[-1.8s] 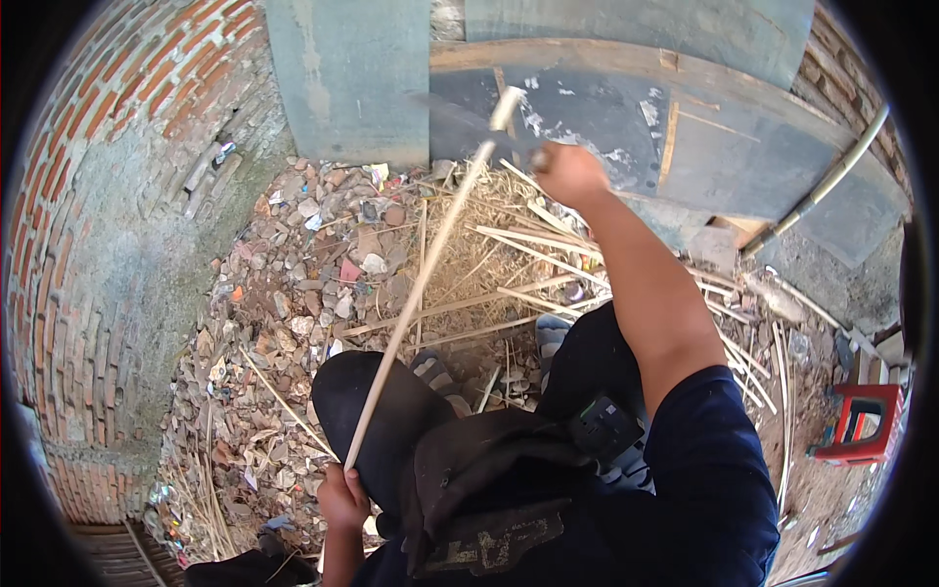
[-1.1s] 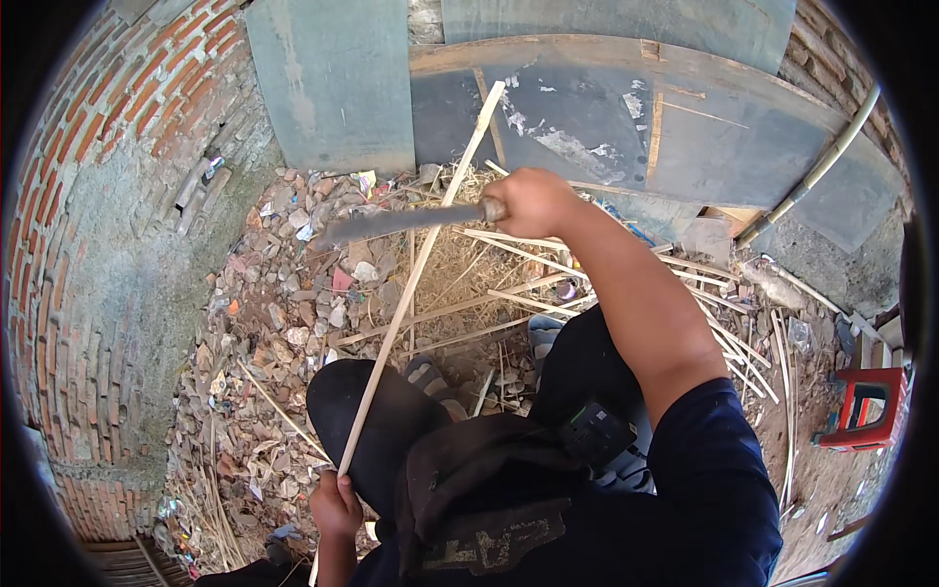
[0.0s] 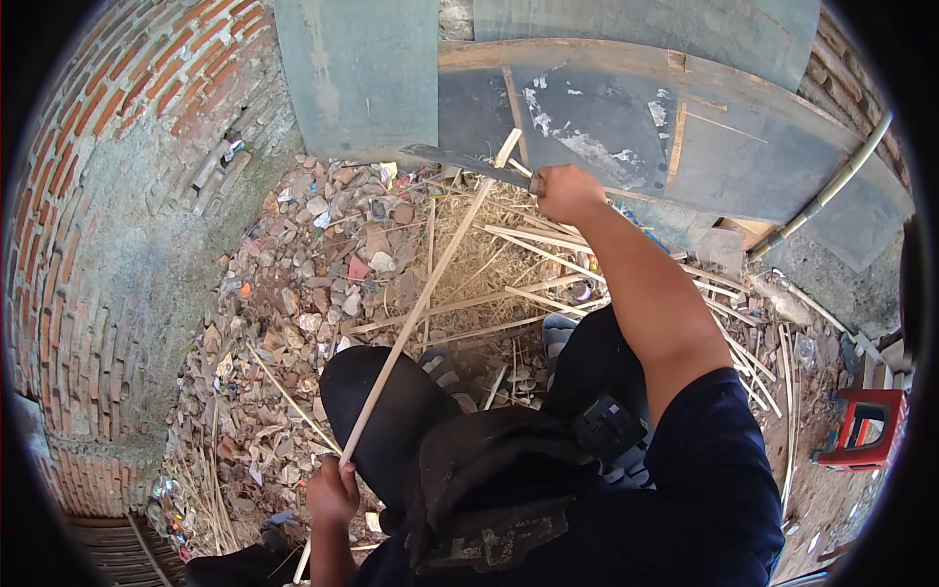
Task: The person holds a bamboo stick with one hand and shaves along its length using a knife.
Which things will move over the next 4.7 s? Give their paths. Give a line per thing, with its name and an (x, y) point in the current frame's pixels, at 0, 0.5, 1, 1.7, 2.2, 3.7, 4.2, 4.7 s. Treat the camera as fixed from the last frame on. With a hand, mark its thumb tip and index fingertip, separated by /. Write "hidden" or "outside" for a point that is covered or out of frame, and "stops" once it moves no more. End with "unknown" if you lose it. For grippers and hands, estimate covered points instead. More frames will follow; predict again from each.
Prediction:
long bamboo strip: (412, 318) (403, 309) (422, 306) (421, 308) (413, 307) (389, 291) (392, 295) (398, 304)
long knife with wooden handle: (481, 167) (416, 261) (499, 123) (498, 134) (426, 253) (608, 118) (420, 224) (435, 196)
right hand: (539, 196)/(541, 187) (498, 243)/(491, 235) (521, 200)/(526, 199) (536, 197)/(541, 193) (505, 224)/(499, 223) (591, 158)/(600, 165) (506, 221)/(504, 208) (515, 212)/(513, 198)

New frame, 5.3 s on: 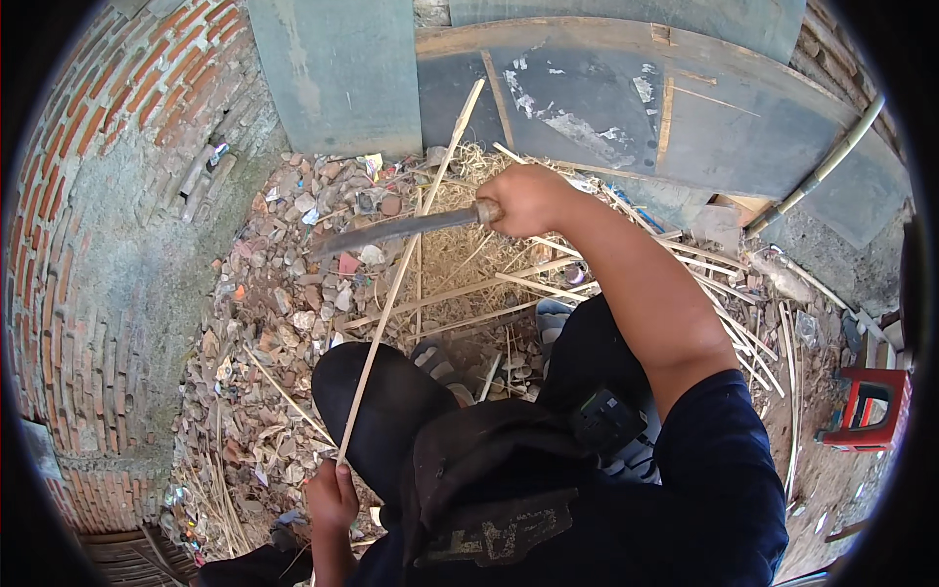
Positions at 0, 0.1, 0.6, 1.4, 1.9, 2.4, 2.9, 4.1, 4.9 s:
long knife with wooden handle: (418, 225) (415, 221) (414, 229) (519, 109) (551, 78) (417, 197) (435, 157) (461, 141) (419, 237)
right hand: (493, 222)/(496, 211) (495, 227)/(495, 215) (492, 221)/(494, 213) (552, 165)/(561, 159) (551, 140)/(565, 143) (503, 208)/(505, 192) (509, 194)/(511, 187) (524, 182)/(529, 175) (504, 199)/(502, 196)

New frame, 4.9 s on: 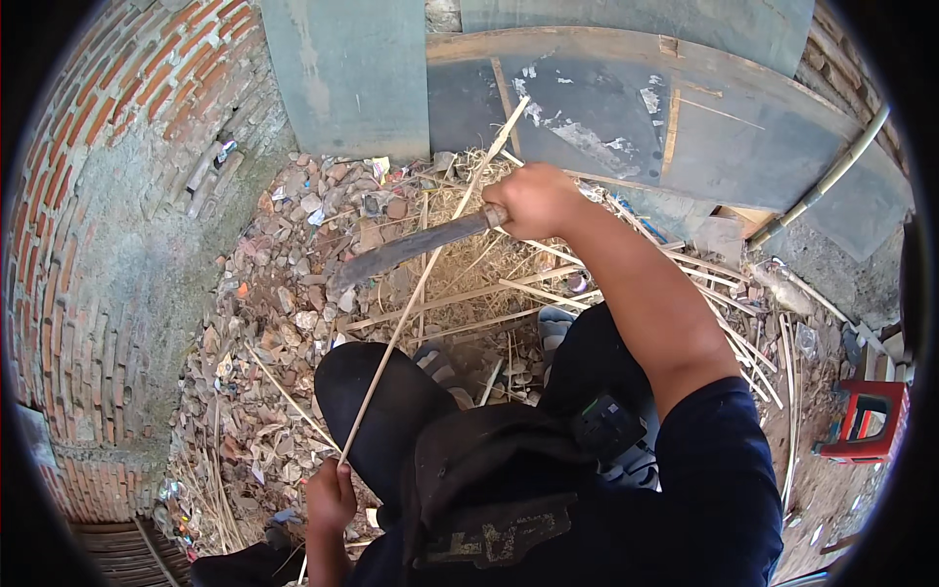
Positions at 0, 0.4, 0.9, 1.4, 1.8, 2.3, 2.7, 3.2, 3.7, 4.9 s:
long knife with wooden handle: (425, 241) (471, 134) (466, 166) (424, 251) (462, 161) (434, 190) (421, 240) (444, 177) (410, 281) (466, 146)
left hand: (341, 463)/(342, 476) (340, 464)/(342, 483) (335, 476)/(334, 489) (333, 475)/(336, 496) (335, 482)/(338, 497) (358, 465)/(355, 478) (355, 457)/(354, 475) stops
right hand: (511, 206)/(509, 203) (539, 179)/(538, 163) (536, 190)/(532, 183) (503, 226)/(505, 227) (531, 192)/(530, 182) (506, 213)/(507, 202) (500, 243)/(497, 236) (519, 206)/(517, 199) (482, 238)/(480, 236) (532, 188)/(534, 178)

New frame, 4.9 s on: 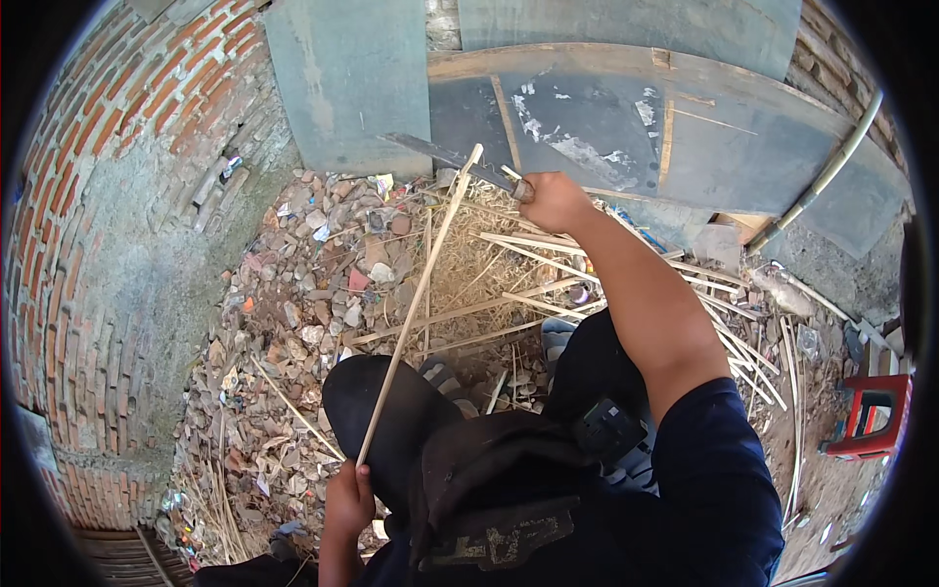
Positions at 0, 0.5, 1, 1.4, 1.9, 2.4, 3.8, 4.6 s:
long knife with wooden handle: (465, 163) (415, 283) (495, 142) (459, 122) (460, 162) (443, 209) (434, 186) (470, 168)
right hand: (530, 201)/(531, 192) (488, 254)/(485, 254) (544, 201)/(549, 188) (507, 184)/(513, 175) (518, 201)/(524, 199) (508, 217)/(510, 217) (510, 215)/(509, 202) (526, 206)/(526, 195)

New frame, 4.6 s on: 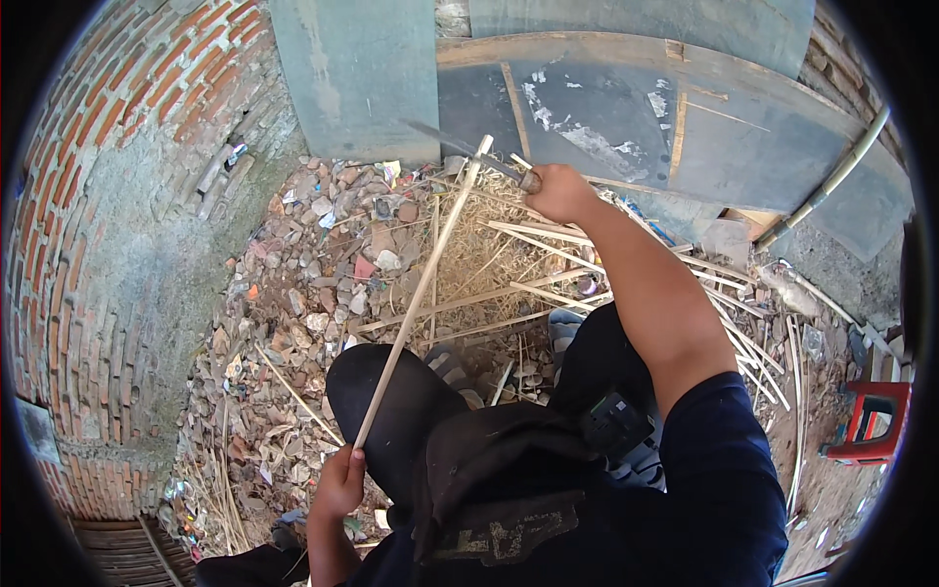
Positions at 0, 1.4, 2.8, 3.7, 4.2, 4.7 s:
long knife with wooden handle: (478, 156) (429, 234) (413, 280) (416, 243) (424, 231) (437, 222)
right hand: (535, 195)/(535, 184) (506, 220)/(500, 220) (496, 241)/(495, 238) (499, 239)/(496, 230) (500, 247)/(501, 240) (506, 233)/(508, 227)

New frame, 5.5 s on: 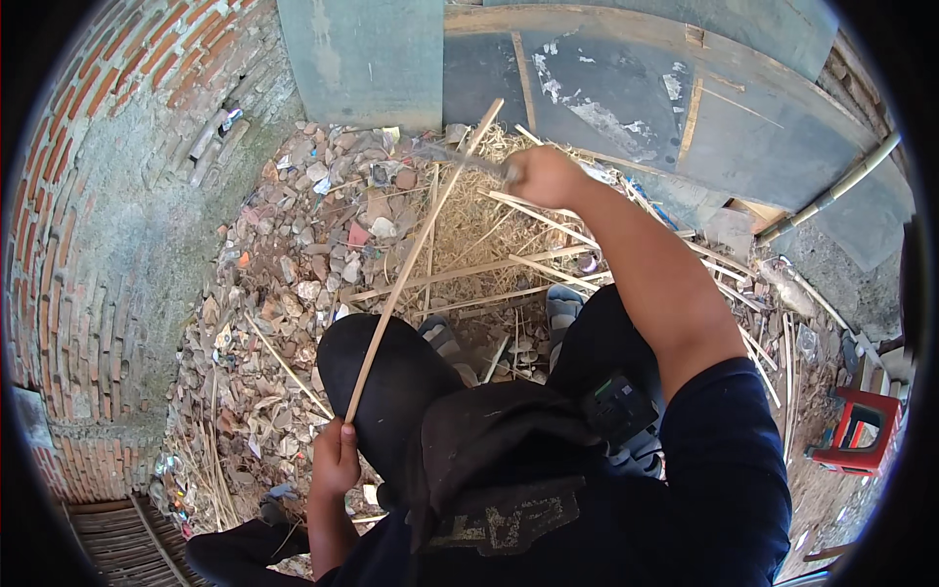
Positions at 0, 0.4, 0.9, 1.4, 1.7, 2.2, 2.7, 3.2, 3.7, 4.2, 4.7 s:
long knife with wooden handle: (464, 160) (415, 237) (453, 140) (500, 115) (426, 223) (418, 203) (428, 166) (472, 147) (489, 128) (440, 164) (430, 182)
right hand: (510, 189)/(509, 184) (498, 217)/(493, 214) (524, 172)/(523, 165) (538, 162)/(544, 155) (504, 211)/(503, 214) (495, 221)/(498, 211) (498, 198)/(499, 198) (517, 186)/(522, 178) (525, 181)/(531, 170) (516, 187)/(520, 176) (503, 210)/(509, 197)

